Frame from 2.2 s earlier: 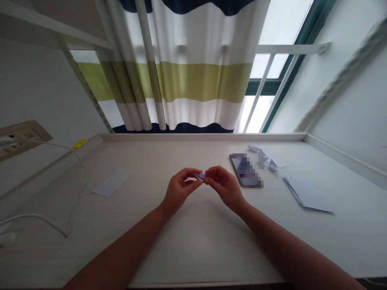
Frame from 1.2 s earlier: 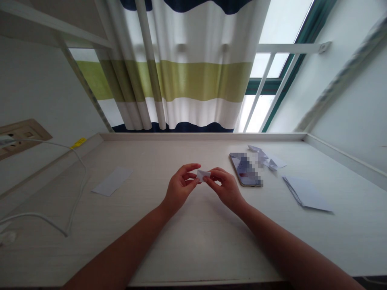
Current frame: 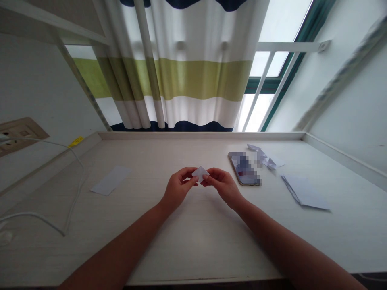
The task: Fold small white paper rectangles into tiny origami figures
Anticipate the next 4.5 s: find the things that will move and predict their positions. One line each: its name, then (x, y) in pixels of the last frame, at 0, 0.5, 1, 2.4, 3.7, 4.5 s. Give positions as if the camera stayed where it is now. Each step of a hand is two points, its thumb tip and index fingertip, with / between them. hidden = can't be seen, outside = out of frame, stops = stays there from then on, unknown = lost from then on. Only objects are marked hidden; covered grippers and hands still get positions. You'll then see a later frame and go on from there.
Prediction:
left hand: (200, 178)/(200, 170) (201, 180)/(199, 168) (200, 177)/(195, 178) (199, 178)/(199, 175) stops
right hand: (203, 177)/(203, 177) (206, 174)/(207, 171) (202, 180)/(201, 172) stops

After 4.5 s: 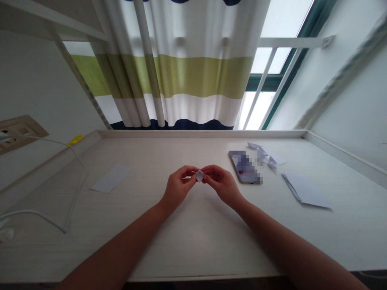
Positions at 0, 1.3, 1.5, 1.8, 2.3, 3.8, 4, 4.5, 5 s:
left hand: (198, 176)/(199, 171) (202, 180)/(202, 179) (201, 176)/(203, 178) (200, 175)/(202, 175) (192, 167)/(194, 167) (201, 177)/(195, 173) (200, 174)/(194, 172) (203, 177)/(200, 173) (201, 175)/(202, 177)
right hand: (201, 178)/(201, 172) (200, 178)/(201, 177) (201, 178)/(202, 176) (201, 177)/(203, 176) (205, 173)/(209, 172) (202, 178)/(205, 178) (203, 176)/(206, 170) (202, 176)/(204, 176) (202, 177)/(203, 175)

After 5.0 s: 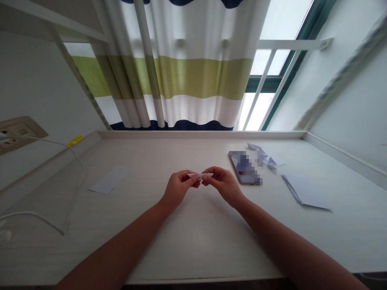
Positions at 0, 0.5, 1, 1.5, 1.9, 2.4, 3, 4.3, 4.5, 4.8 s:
left hand: (201, 176)/(202, 178) (200, 176)/(201, 177) (196, 172)/(200, 177) (198, 173)/(199, 174) (199, 176)/(199, 169) (200, 178)/(199, 171) (201, 179)/(199, 172) stops

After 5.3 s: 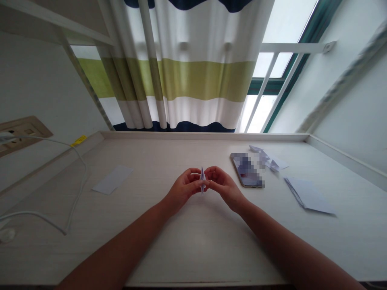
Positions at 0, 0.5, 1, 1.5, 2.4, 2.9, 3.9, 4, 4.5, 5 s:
small white origami boat: (203, 180) (204, 180) (204, 179) (204, 181) (204, 180) (204, 179) (257, 152) (268, 152) (282, 155) (275, 159)
left hand: (204, 181)/(203, 174) (202, 181)/(202, 174) (203, 180)/(202, 174) (204, 181)/(203, 176) (203, 179)/(201, 177) (202, 179)/(201, 176) (258, 153)/(253, 151) (270, 151)/(265, 150) (277, 149)/(275, 149) (253, 150)/(253, 148)
right hand: (204, 182)/(206, 176) (205, 182)/(206, 176) (205, 180)/(207, 175) (205, 182)/(206, 177) (207, 180)/(208, 177) (208, 179)/(209, 176) (263, 151)/(263, 151) (274, 150)/(275, 151) (284, 154)/(285, 154) (283, 155)/(279, 156)

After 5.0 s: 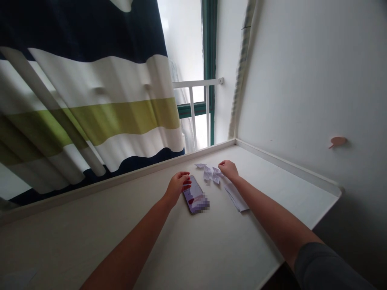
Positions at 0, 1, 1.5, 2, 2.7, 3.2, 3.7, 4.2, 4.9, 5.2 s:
small white paper rectangle: outside outside outside outside outside (55, 244) (131, 213) (134, 232) (136, 230) (138, 229)
left hand: (189, 177)/(190, 174) outside outside outside outside (42, 248)/(59, 242) (131, 217)/(136, 207) (132, 225)/(138, 218) (139, 225)/(141, 214) (143, 226)/(139, 209)
right hand: (219, 167)/(217, 168) (53, 268)/(49, 271) (48, 279)/(46, 282) (50, 279)/(46, 283) (49, 279)/(42, 285) (68, 241)/(79, 232) (141, 212)/(145, 206) (146, 219)/(144, 216) (144, 223)/(145, 216) (145, 222)/(145, 214)

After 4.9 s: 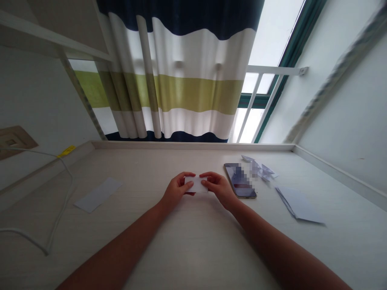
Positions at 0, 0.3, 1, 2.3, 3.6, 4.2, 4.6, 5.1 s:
left hand: (196, 183)/(195, 176) (197, 185)/(191, 172) (195, 180)/(195, 178) (196, 182)/(197, 184) (193, 180)/(193, 184) (190, 178)/(190, 180) (190, 177)/(190, 180) (194, 181)/(194, 185)

